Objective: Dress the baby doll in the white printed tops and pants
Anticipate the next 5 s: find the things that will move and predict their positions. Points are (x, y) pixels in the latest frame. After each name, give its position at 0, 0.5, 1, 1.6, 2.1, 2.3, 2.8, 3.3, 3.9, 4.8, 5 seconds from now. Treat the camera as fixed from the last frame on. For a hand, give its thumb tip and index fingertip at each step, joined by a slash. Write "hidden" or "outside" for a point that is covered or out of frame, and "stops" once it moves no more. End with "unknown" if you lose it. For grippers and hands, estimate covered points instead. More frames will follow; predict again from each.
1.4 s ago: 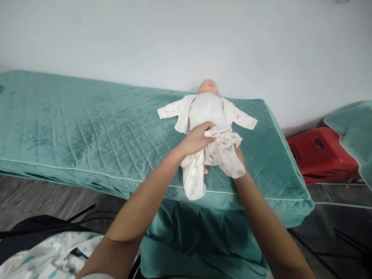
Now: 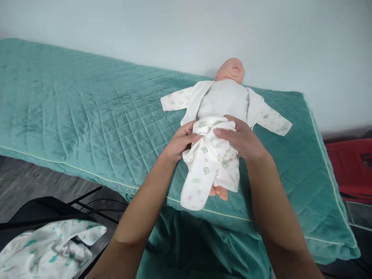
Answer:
white printed baby pants: (209, 155) (213, 157) (208, 156) (216, 175) (223, 187) (219, 187) (210, 180) (210, 170) (214, 157) stops
left hand: (204, 135)/(204, 129) (207, 159)/(211, 144) (203, 138)/(204, 133) (220, 181)/(219, 171) (229, 227)/(225, 207) (218, 224)/(215, 208) (199, 189)/(194, 184) (189, 159)/(189, 155) (197, 131)/(200, 125) (192, 129)/(199, 123) (184, 119)/(188, 117)
right hand: (212, 131)/(213, 127) (215, 130)/(212, 128) (206, 153)/(202, 141) (214, 155)/(213, 155) (222, 159)/(214, 159) (219, 165)/(215, 162) (213, 167)/(214, 163) (216, 162)/(212, 156) (220, 140)/(220, 143) (220, 145)/(218, 135) (234, 136)/(225, 132)

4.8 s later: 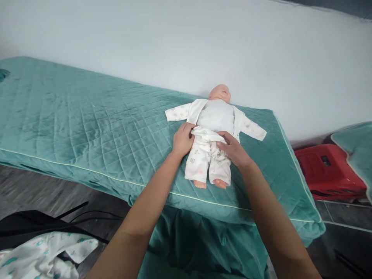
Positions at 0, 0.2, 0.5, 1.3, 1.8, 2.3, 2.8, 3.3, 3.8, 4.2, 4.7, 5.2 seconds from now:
left hand: (192, 134)/(197, 129) (187, 126)/(189, 124) (188, 125)/(186, 122) (188, 122)/(186, 118) (168, 120)/(163, 116) (185, 130)/(189, 126) (193, 127)/(193, 126) (200, 137)/(201, 138) (200, 144)/(205, 142) (202, 141)/(200, 141) (202, 137)/(203, 139) (215, 124)/(210, 128)
right hand: (215, 142)/(213, 137) (225, 136)/(218, 135) (242, 129)/(240, 130) (243, 134)/(244, 133) (267, 143)/(269, 140) (241, 145)/(237, 144) (233, 144)/(233, 145) (224, 154)/(229, 150) (223, 154)/(229, 151) (229, 145)/(234, 150) (225, 130)/(230, 134) (227, 130)/(233, 135)

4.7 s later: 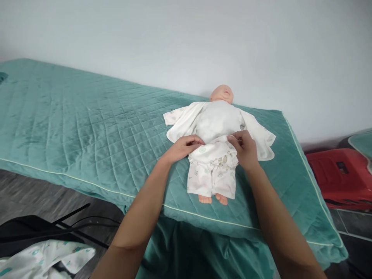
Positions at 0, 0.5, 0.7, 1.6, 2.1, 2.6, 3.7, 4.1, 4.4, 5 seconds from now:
left hand: (202, 145)/(204, 147) (218, 131)/(212, 135) (204, 121)/(200, 126) (202, 135)/(199, 135) (200, 131)/(197, 131) (199, 129)/(197, 129) (197, 132)/(195, 131) (196, 135)/(199, 133) (198, 132)/(201, 132) (196, 132)/(198, 134)
right hand: (229, 137)/(235, 141) (231, 137)/(239, 143) (233, 138)/(236, 141) (232, 151)/(235, 150) (242, 138)/(240, 137) (234, 132)/(236, 133) (233, 139)/(236, 135) (230, 139)/(232, 136) (232, 135)/(232, 132) (236, 135)/(236, 135)

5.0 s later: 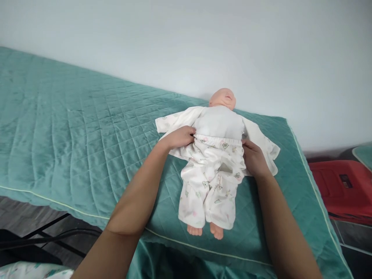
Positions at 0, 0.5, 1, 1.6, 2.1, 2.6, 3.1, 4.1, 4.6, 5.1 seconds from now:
white printed baby pants: (212, 177) (211, 177) (210, 178) (210, 175) (211, 169) stops
left hand: (192, 143)/(194, 145) (190, 140)/(191, 141) (206, 144)/(204, 141) (208, 133)/(202, 134) (203, 120)/(199, 122) (195, 135)/(195, 134) (192, 141)/(194, 137) (194, 137)/(200, 138) (199, 136)/(203, 134) (197, 133)/(202, 130)
right hand: (237, 148)/(237, 147) (236, 149)/(240, 147) (234, 151)/(239, 148) (234, 143)/(237, 148) (238, 129)/(241, 134) (244, 136)/(247, 137) (236, 145)/(236, 139) (233, 143)/(230, 141) (231, 141)/(230, 134) (230, 141)/(228, 133)

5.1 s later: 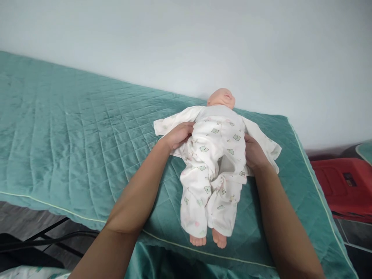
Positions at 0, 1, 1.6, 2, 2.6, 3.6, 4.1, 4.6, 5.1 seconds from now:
left hand: (197, 134)/(202, 130) (201, 121)/(203, 120) (205, 127)/(202, 127) (208, 131)/(204, 130) (215, 133)/(210, 131) (202, 117)/(205, 116) (195, 127)/(196, 126) (193, 138)/(196, 131) (195, 137)/(196, 133)
right hand: (230, 141)/(228, 133) (241, 132)/(240, 133) (233, 134)/(237, 134) (233, 135)/(234, 135) (231, 135)/(233, 132) (234, 126)/(236, 125) (239, 135)/(238, 132) (235, 138)/(235, 140) (233, 142)/(234, 140)

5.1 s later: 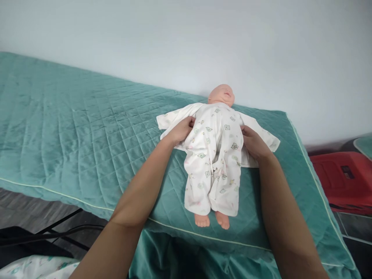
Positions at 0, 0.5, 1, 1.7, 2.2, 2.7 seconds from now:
left hand: (197, 131)/(198, 127) (191, 127)/(193, 123) (195, 127)/(198, 128) (204, 129)/(207, 125) (204, 126)/(207, 123) (205, 126)/(206, 126)
right hand: (233, 135)/(235, 133) (234, 130)/(238, 133) (230, 130)/(230, 133) (230, 133)/(229, 127) stops

